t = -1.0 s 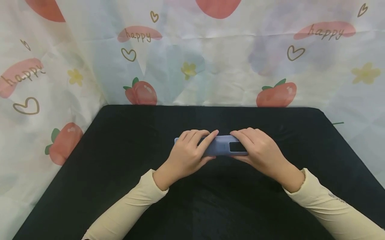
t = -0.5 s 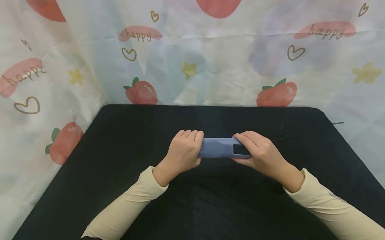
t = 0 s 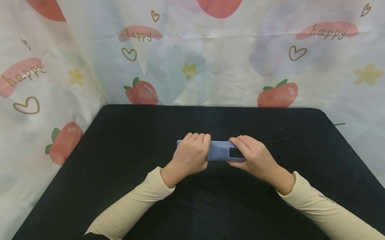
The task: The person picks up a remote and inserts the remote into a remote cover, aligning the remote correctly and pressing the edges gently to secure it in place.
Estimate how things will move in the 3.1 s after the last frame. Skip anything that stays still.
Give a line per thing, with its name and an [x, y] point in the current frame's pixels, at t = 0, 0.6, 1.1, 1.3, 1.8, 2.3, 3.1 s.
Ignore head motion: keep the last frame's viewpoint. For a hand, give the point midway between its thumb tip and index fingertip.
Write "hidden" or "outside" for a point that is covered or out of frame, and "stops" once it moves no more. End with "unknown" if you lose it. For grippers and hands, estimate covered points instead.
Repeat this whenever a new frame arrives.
remote in a blue cover: [212, 151] [212, 149] [212, 146] [212, 146] [218, 143] [220, 137] [235, 116]
left hand: [210, 146] [216, 145] [218, 142] [216, 143] [218, 139] [208, 135] [223, 117]
right hand: [233, 148] [227, 149] [232, 144] [231, 148] [240, 144] [247, 138] [260, 118]

